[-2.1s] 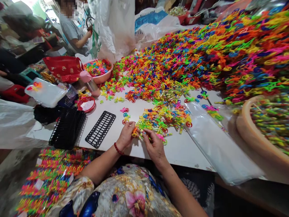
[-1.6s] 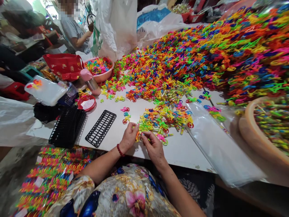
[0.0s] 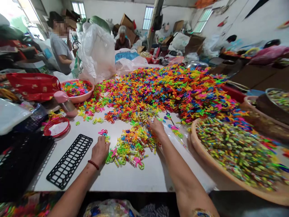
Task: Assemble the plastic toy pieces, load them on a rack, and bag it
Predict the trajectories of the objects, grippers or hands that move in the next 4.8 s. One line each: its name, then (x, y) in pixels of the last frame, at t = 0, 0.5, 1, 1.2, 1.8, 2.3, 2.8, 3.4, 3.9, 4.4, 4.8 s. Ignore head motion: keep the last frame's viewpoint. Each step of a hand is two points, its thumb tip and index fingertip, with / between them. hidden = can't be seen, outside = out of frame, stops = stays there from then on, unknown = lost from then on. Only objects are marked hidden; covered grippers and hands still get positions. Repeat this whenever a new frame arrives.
blue and yellow toy bicycle: (107, 139) (106, 135) (96, 136) (94, 137) (109, 158) (108, 164) (110, 162) (113, 160) hidden hidden hidden
bunch of small candy sticks: hidden (156, 116) (142, 126) (131, 140) (128, 160) (120, 165) (121, 167) (121, 165) (135, 155) (128, 170) (123, 168)
left hand: (108, 142)/(106, 140) (108, 139)/(105, 135) (104, 136)/(98, 134) (103, 137)/(98, 142) (109, 148)/(112, 152) (109, 152)/(109, 156) (112, 155)/(110, 161) (115, 148)/(114, 155) (105, 132)/(104, 130) (87, 93)/(88, 95) (99, 121)/(100, 120)
right hand: (149, 119)/(153, 121) (147, 115)/(149, 114) (139, 119)/(140, 123) (130, 135)/(129, 139) (120, 162)/(122, 159) (114, 165)/(115, 164) (114, 168)/(114, 167) (116, 165)/(115, 166) (134, 157)/(134, 149) (121, 172)/(121, 168) (120, 168)/(119, 166)

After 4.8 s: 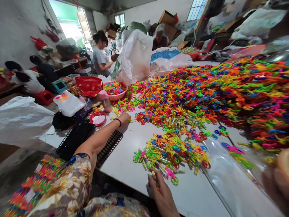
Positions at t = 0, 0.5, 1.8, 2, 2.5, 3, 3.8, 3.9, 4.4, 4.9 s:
bunch of small candy sticks: (154, 175) (155, 174) (150, 171) (149, 172) (151, 170) (150, 169) hidden hidden hidden hidden
lime-yellow toy bicycle: (131, 120) (137, 130) (143, 166) (145, 168) (147, 166) (147, 164) hidden hidden hidden hidden
red and orange toy bicycle: hidden hidden hidden hidden hidden hidden (134, 116) (132, 119) (133, 135) (138, 157)
left hand: (130, 121)/(131, 120) (133, 131)/(135, 131) (145, 155)/(143, 159) (146, 158)/(144, 161) (147, 158)/(146, 162) (150, 156)/(146, 160) (138, 117)/(136, 116) (136, 117)/(133, 117) (133, 131)/(132, 131) (139, 147)/(144, 148)
right hand: (150, 174)/(147, 171) (150, 173)/(148, 172) (148, 168)/(146, 166) (148, 169)/(145, 170) (149, 169)/(147, 170) (147, 168)/(144, 168) (160, 169)/(157, 158) (159, 167)/(155, 158) (151, 165)/(150, 165) (151, 165)/(150, 160)

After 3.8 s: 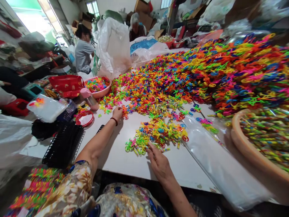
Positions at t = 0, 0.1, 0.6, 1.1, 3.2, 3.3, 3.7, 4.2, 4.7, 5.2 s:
black plastic slotted rack: (100, 131) (100, 131) (100, 131) (100, 131) (100, 131) (100, 131) (100, 131) (94, 144) (106, 147) (109, 145)
red and orange toy bicycle: (121, 109) (120, 112) (121, 127) (128, 146) (135, 149) (135, 149) (133, 148) (135, 153) (135, 129) (136, 131)
left hand: (126, 109)/(123, 109) (123, 110)/(121, 110) (121, 124)/(121, 123) (127, 137)/(133, 137) (133, 141)/(132, 144) (133, 141)/(132, 144) (132, 141)/(131, 144) (110, 153)/(103, 143) (106, 159)/(103, 147) (111, 158)/(104, 143)
right hand: (149, 151)/(146, 143) (147, 150)/(144, 143) (141, 150)/(140, 150) (139, 150)/(139, 146) (136, 151)/(137, 150) (136, 151)/(137, 150) (133, 154)/(132, 153) (130, 156)/(132, 155) (131, 132)/(134, 133) (132, 134)/(134, 132)

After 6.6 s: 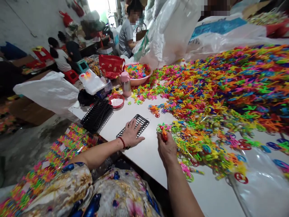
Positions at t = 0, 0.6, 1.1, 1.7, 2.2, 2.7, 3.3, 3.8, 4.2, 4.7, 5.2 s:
black plastic slotted rack: (134, 130) (135, 131) (135, 131) (135, 129) (137, 133) (135, 131) (138, 133) (140, 133) (144, 135) stops
red and orange toy bicycle: (164, 134) (164, 134) (164, 135) (164, 134) (166, 135) (138, 130) (129, 132) (128, 131) (126, 132) (125, 131) hidden
yellow and green toy bicycle: hidden hidden hidden hidden hidden hidden hidden hidden hidden (180, 149) (135, 129)
left hand: (143, 139)/(140, 124) (141, 134)/(136, 123) (142, 134)/(138, 122) (128, 141)/(131, 134) (125, 138)/(127, 135) (126, 140)/(123, 129) (125, 137)/(124, 124) (126, 135)/(125, 122) (126, 135)/(126, 124) (122, 132)/(122, 122) (126, 133)/(130, 124)
right hand: (159, 134)/(161, 133) (158, 134)/(160, 133) (159, 133)/(160, 133) (158, 133)/(160, 134) (158, 135)/(161, 134) (130, 132)/(133, 133) (125, 134)/(125, 131) (128, 134)/(125, 133) (127, 135)/(125, 133) (176, 155)/(178, 160) (131, 131)/(131, 132)

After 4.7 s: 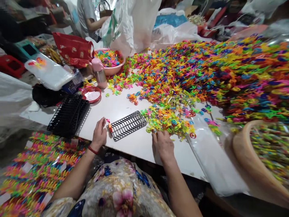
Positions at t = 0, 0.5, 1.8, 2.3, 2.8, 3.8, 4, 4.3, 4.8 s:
yellow and green toy bicycle: (158, 128) (119, 121) hidden hidden hidden hidden hidden hidden hidden
pink and lime toy bicycle: hidden hidden hidden (151, 112) (130, 120) (120, 129) hidden hidden hidden
left hand: (107, 127)/(105, 117) (111, 127)/(114, 117) (114, 129)/(117, 121) (116, 129)/(120, 123) (115, 129)/(117, 118) (119, 130)/(122, 120) (120, 130)/(122, 122) (119, 128)/(122, 125) (119, 129)/(123, 123)
right hand: (156, 133)/(158, 136) (116, 123)/(116, 124) (147, 118)/(147, 118) (149, 116)/(151, 119) (126, 121)/(127, 122) (119, 127)/(116, 126) (136, 116)/(137, 116) (144, 113)/(144, 116) (144, 110)/(143, 111)

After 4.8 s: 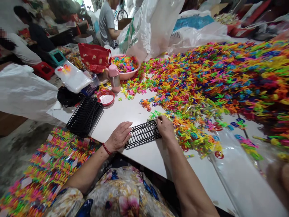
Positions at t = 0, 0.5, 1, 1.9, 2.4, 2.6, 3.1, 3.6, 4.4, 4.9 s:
black plastic slotted rack: (143, 134) (143, 133) (143, 133) (146, 136) (146, 133) (147, 132) (147, 131) (151, 134) (150, 133) (149, 131)
bright green toy bicycle: (156, 115) (135, 126) (131, 132) (134, 132) (135, 132) (135, 132) (135, 132) (142, 134) (138, 130) (134, 129)
yellow, green and pink toy bicycle: hidden hidden hidden (170, 138) (147, 149) (135, 146) (133, 148) (134, 149) (133, 148) (133, 147)
pink toy bicycle with green wheels: (183, 160) (183, 160) (183, 160) (183, 160) (183, 160) (183, 160) (183, 160) (183, 160) (145, 149) (137, 145)
left hand: (130, 135)/(134, 129) (129, 134)/(131, 123) (129, 135)/(133, 123) (133, 136)/(139, 129) (134, 137)/(138, 122) (134, 137)/(138, 122) (136, 138)/(140, 123) (135, 137)/(141, 124) (130, 142)/(137, 137) (132, 141)/(133, 139)
right hand: (157, 118)/(156, 118) (132, 128)/(131, 129) (131, 133)/(129, 133) (169, 145)/(171, 145) (143, 149)/(143, 146) (135, 150)/(131, 148) (133, 147)/(129, 146) (144, 151)/(140, 145) (143, 149)/(141, 149) (135, 146)/(134, 149)

